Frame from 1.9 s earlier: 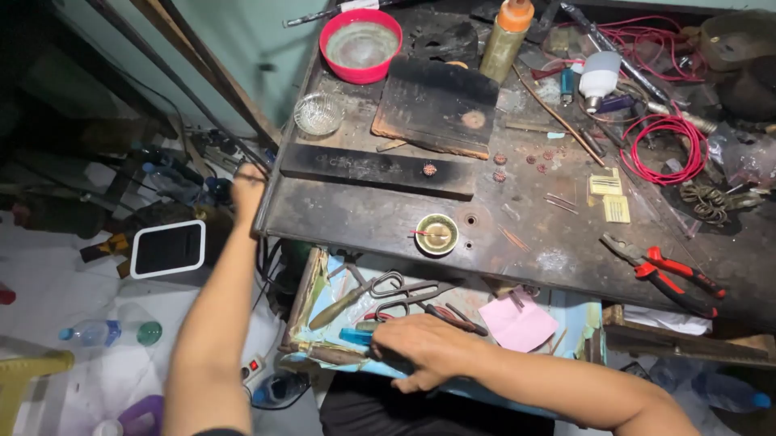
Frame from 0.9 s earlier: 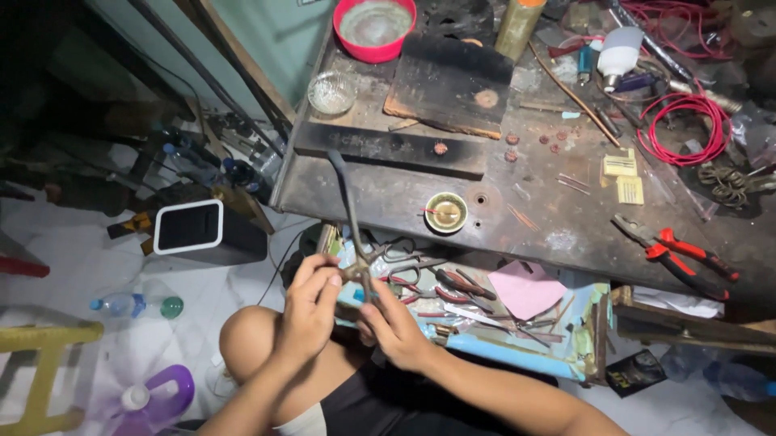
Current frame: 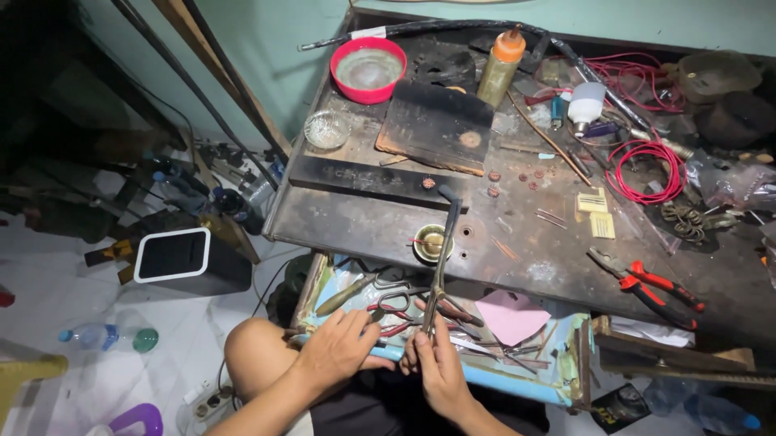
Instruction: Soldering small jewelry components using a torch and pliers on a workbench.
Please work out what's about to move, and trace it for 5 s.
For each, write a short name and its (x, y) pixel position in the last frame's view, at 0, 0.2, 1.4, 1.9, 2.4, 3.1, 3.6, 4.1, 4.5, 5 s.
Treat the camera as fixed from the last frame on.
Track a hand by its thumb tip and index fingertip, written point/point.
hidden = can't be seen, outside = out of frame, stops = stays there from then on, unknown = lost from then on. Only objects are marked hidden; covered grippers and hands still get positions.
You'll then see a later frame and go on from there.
metal gas torch: (441, 266) (450, 254) (445, 266) (440, 260) (403, 244) (392, 238) (392, 241) (395, 245) (393, 240) (397, 235)
light blue tool drawer: (446, 329) (440, 312) (418, 316) stops
left hand: (397, 368)/(365, 338) (403, 337)/(376, 305) (437, 191)/(452, 219) (408, 276)/(392, 300) (391, 287)/(391, 267) (383, 281)/(385, 257) (385, 281)/(387, 257) (386, 285)/(387, 261) (382, 281)/(385, 254) (386, 276)/(388, 252)
right hand: (419, 335)/(416, 301) (430, 319)/(429, 285) (421, 331)/(453, 280) (416, 323)/(449, 272) (394, 335)/(421, 267) (400, 358)/(398, 338) (381, 360)/(393, 374) (384, 364)/(384, 359) (464, 280)/(464, 290) (463, 278)/(464, 293)

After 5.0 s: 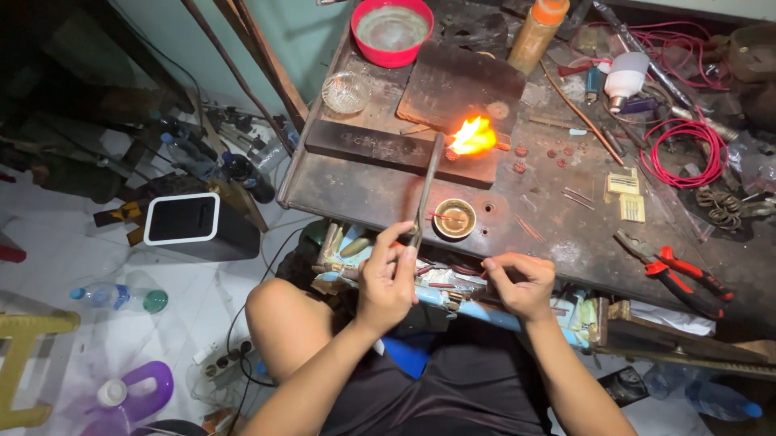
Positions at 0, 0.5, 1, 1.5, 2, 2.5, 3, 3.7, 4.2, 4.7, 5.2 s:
metal gas torch: (422, 208) (423, 218) (407, 211) (409, 211) (411, 213) (414, 210) (417, 216) (399, 209) (390, 203) (404, 218) (431, 222)
left hand: (408, 251)/(412, 226) (407, 259)/(412, 233) (396, 252)/(399, 225) (397, 253)/(399, 226) (403, 253)/(404, 230) (402, 254)/(404, 228) (404, 256)/(409, 230) (386, 245)/(387, 218) (379, 235)/(377, 208) (393, 259)/(395, 233) (413, 274)/(421, 249)

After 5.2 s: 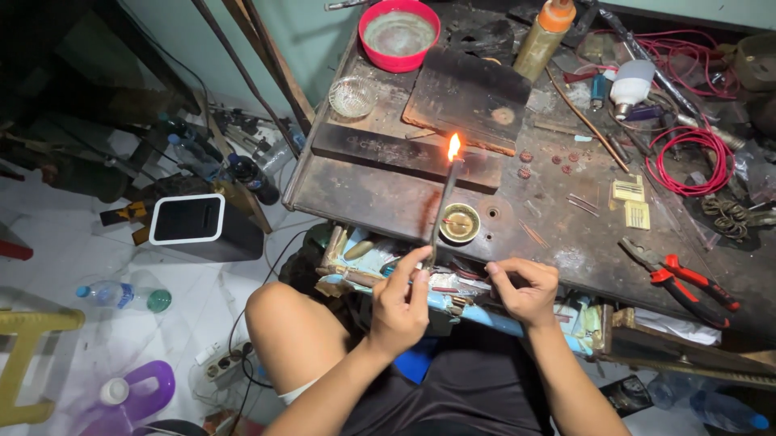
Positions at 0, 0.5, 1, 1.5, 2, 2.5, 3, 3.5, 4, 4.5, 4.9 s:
metal gas torch: (438, 224) (467, 231) (413, 197) (394, 202) (413, 224) (459, 233) (414, 198) (390, 206) (418, 227) (441, 225) (411, 202)
left hand: (419, 275)/(427, 251) (445, 279)/(462, 259) (399, 229)/(404, 200) (382, 235)/(380, 206) (401, 267)/(403, 242) (438, 282)/(455, 262) (401, 233)/(405, 203) (378, 243)/(375, 215) (405, 271)/(409, 246) (422, 272)/(430, 251) (396, 242)/(399, 216)

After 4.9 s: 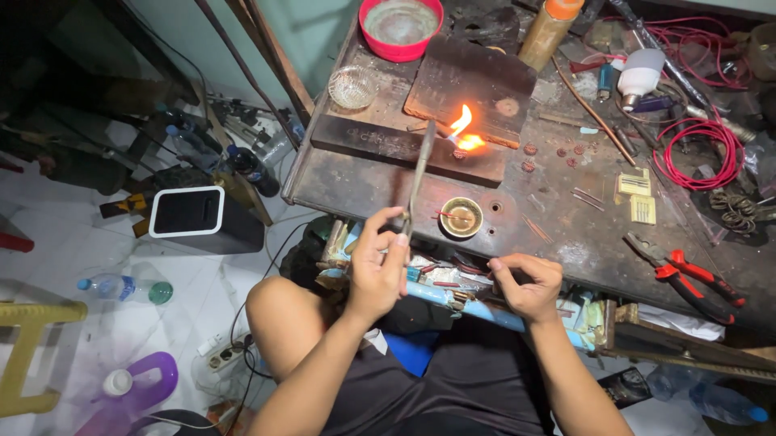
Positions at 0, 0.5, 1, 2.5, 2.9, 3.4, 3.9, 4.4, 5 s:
metal gas torch: (413, 196) (396, 206) (411, 216) (378, 192) (401, 215) (419, 222) (401, 213) (378, 191) (388, 205)
left hand: (398, 238)/(400, 211) (384, 247)/(382, 220) (398, 261)/(399, 235) (368, 222)/(363, 195) (393, 261)/(389, 234) (408, 268)/(406, 243) (391, 254)/(388, 227) (368, 220)/(361, 193) (379, 242)/(373, 216)

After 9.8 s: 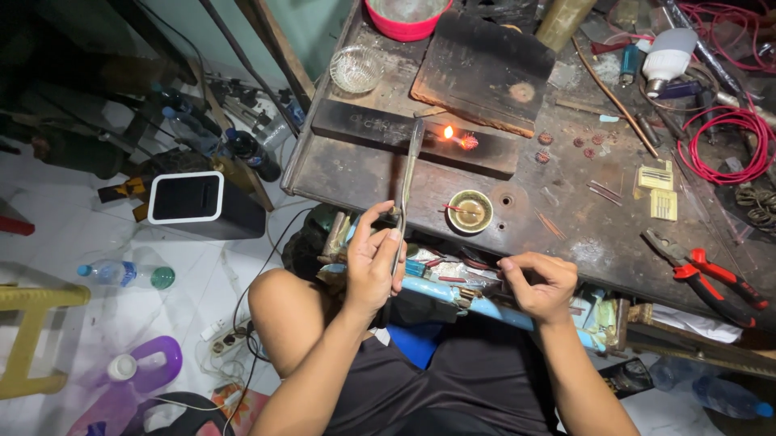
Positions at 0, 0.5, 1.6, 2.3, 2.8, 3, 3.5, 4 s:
metal gas torch: (405, 194) (404, 193) (406, 194) (413, 195) (408, 197) (408, 198) (411, 196) (495, 222)
left hand: (392, 232)/(390, 204) (393, 232)/(388, 204) (395, 233)/(390, 205) (402, 237)/(400, 209) (397, 237)/(393, 209) (395, 236)/(392, 208) (400, 239)/(397, 210) (461, 270)/(487, 249)

